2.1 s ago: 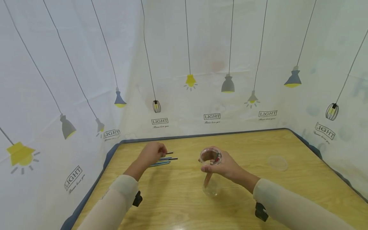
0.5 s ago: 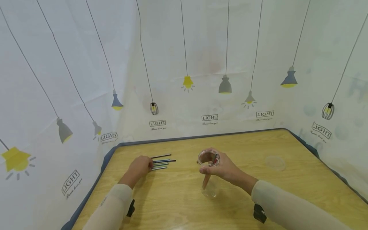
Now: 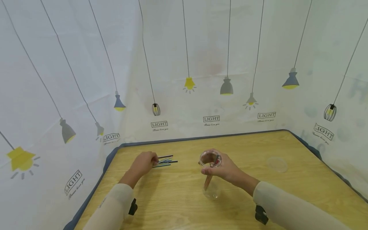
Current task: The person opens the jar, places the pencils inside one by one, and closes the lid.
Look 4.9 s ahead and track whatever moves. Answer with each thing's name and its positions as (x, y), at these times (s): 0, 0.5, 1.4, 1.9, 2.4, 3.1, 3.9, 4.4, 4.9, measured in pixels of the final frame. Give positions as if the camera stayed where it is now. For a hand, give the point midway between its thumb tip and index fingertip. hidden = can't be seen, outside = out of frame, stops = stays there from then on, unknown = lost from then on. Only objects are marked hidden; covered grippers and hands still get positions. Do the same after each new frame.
dark teal pencil: (156, 164) (164, 154) (174, 142) (180, 133) (186, 126) (191, 124) (195, 126) (196, 128) (197, 131)
left hand: (159, 160) (167, 152) (175, 140) (181, 132) (187, 126) (191, 124) (196, 126) (197, 127) (197, 130)

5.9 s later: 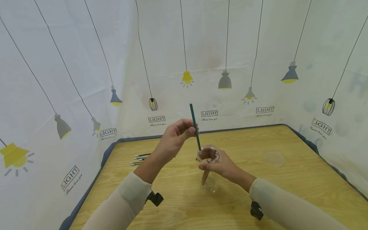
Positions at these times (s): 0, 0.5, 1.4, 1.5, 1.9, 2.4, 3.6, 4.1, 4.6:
left hand: (196, 128) (194, 125) (192, 125) (190, 126) (181, 128) (171, 135) (160, 158) stops

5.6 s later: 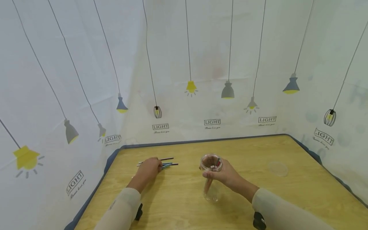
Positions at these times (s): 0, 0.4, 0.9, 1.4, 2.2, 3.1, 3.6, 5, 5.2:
green pencil: (158, 167) (159, 164) (162, 161) (168, 154) (178, 145) (192, 129) (200, 127) hidden hidden
left hand: (163, 165) (166, 160) (168, 156) (175, 149) (182, 138) (191, 122) (198, 121) stops

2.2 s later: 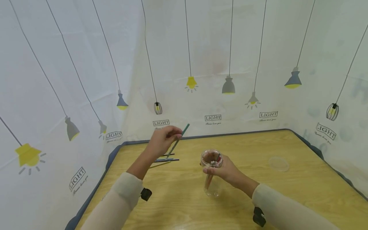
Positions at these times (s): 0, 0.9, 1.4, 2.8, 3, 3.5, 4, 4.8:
green pencil: (178, 141) (191, 126) (199, 124) hidden hidden hidden hidden hidden
left hand: (182, 134) (191, 119) (198, 117) (197, 114) (196, 115) (195, 119) (186, 125) (169, 146)

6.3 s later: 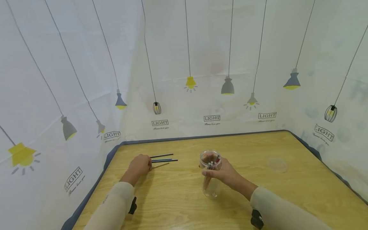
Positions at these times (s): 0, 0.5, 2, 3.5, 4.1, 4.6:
olive yellow pencil: (154, 167) (153, 169) (161, 145) (193, 122) (194, 125) (196, 127)
left hand: (152, 165) (150, 166) (162, 144) (193, 129) (195, 132) (196, 133)

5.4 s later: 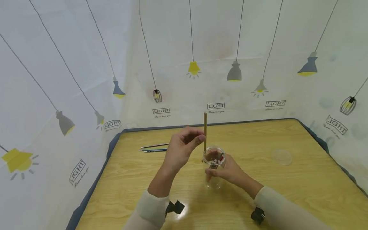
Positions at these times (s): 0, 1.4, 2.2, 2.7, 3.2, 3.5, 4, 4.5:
left hand: (204, 135) (204, 133) (185, 142) (172, 148) (165, 151) (165, 150) (166, 153) (166, 153)

